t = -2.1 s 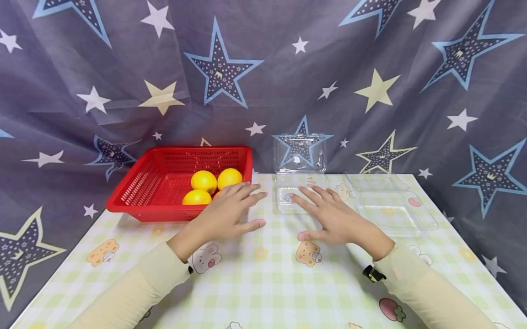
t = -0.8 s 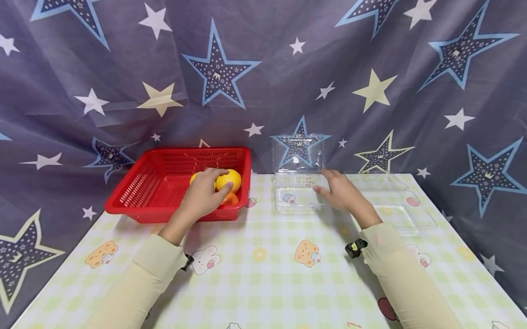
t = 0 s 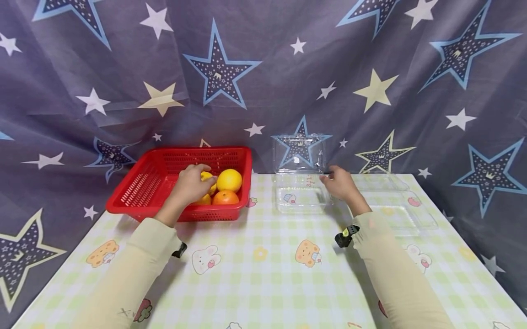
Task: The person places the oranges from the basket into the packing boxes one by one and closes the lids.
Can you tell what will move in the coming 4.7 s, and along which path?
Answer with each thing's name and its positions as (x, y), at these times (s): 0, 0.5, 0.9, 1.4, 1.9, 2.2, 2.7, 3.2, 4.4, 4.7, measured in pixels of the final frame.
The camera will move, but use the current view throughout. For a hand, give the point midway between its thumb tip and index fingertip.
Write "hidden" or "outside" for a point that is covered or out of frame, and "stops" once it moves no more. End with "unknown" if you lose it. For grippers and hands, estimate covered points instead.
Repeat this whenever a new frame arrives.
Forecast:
yellow orange: (204, 183) (204, 183) (204, 183) (205, 183) (205, 181) (206, 181) (206, 179) (207, 171) (238, 162) (248, 160)
left hand: (208, 174) (206, 176) (208, 176) (209, 179) (209, 182) (209, 182) (210, 178) (211, 172) (244, 166) (253, 166)

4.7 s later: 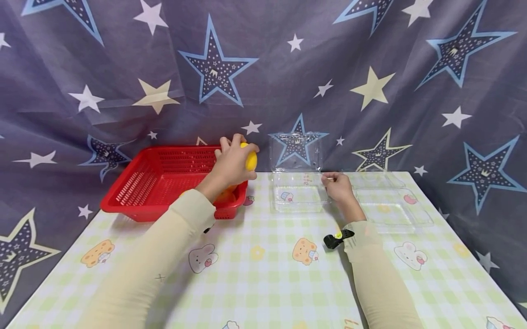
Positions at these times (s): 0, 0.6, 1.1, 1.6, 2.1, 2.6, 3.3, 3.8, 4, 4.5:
yellow orange: (245, 158) (266, 164) (279, 173) (287, 181) (288, 185) stops
left hand: (250, 164) (271, 170) (283, 179) (289, 183) (289, 186) (289, 187) (286, 187) (271, 175) (264, 171) (241, 160)

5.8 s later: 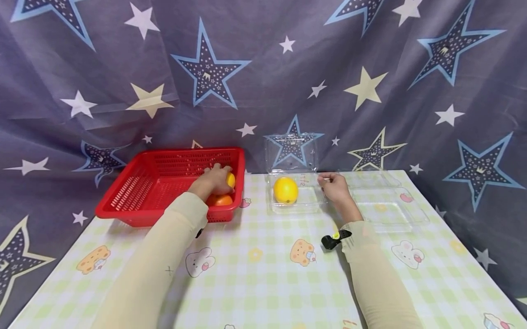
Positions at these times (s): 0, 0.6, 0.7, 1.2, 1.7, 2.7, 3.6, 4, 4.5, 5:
yellow orange: (224, 182) (224, 182) (224, 181) (223, 177) (223, 170) (248, 160) (279, 165) (291, 169) (301, 173) (305, 176)
left hand: (226, 182) (226, 183) (226, 183) (225, 178) (227, 172) (252, 164) (282, 167) (295, 171) (304, 174) (308, 177)

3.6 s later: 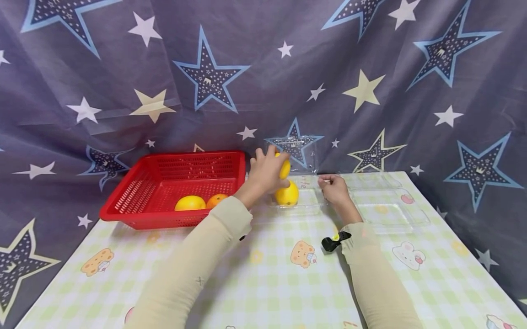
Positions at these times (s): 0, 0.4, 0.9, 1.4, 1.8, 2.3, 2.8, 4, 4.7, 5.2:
yellow orange: (279, 167) (290, 171) (301, 175) (304, 178) (307, 180) (309, 185) (309, 186) (308, 190) stops
left hand: (282, 169) (295, 172) (304, 176) (307, 179) (308, 181) (310, 184) (310, 186) (309, 186) (281, 163) (265, 161)

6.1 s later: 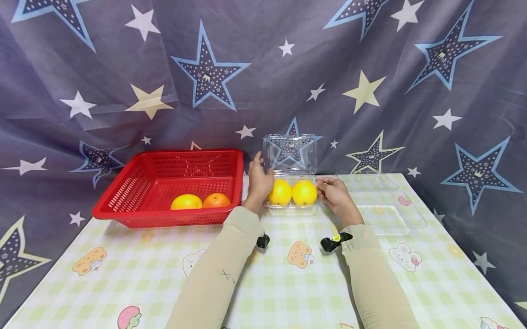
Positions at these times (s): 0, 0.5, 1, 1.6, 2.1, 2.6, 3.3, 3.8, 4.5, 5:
clear plastic clamshell box: (292, 183) (293, 183) (293, 183) (293, 185) (293, 186) (293, 187) (292, 191) stops
left hand: (259, 160) (261, 158) (262, 157) (262, 157) (263, 163) (263, 168) (264, 182) (264, 192) (264, 202) (263, 205)
right hand: (310, 181) (310, 181) (310, 181) (310, 181) (314, 174) (317, 172) (315, 182) (315, 191) (313, 203) (312, 205)

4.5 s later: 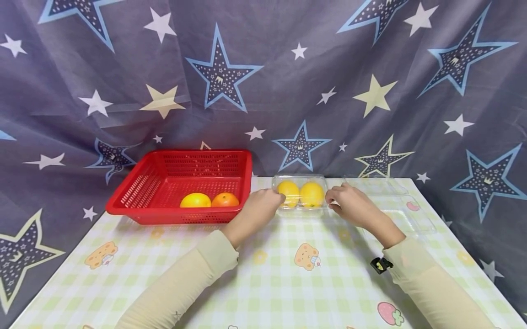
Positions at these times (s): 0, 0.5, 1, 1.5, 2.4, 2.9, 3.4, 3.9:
left hand: (272, 203) (271, 205) (274, 202) (274, 203) (273, 203) (274, 204) (276, 203) (283, 196)

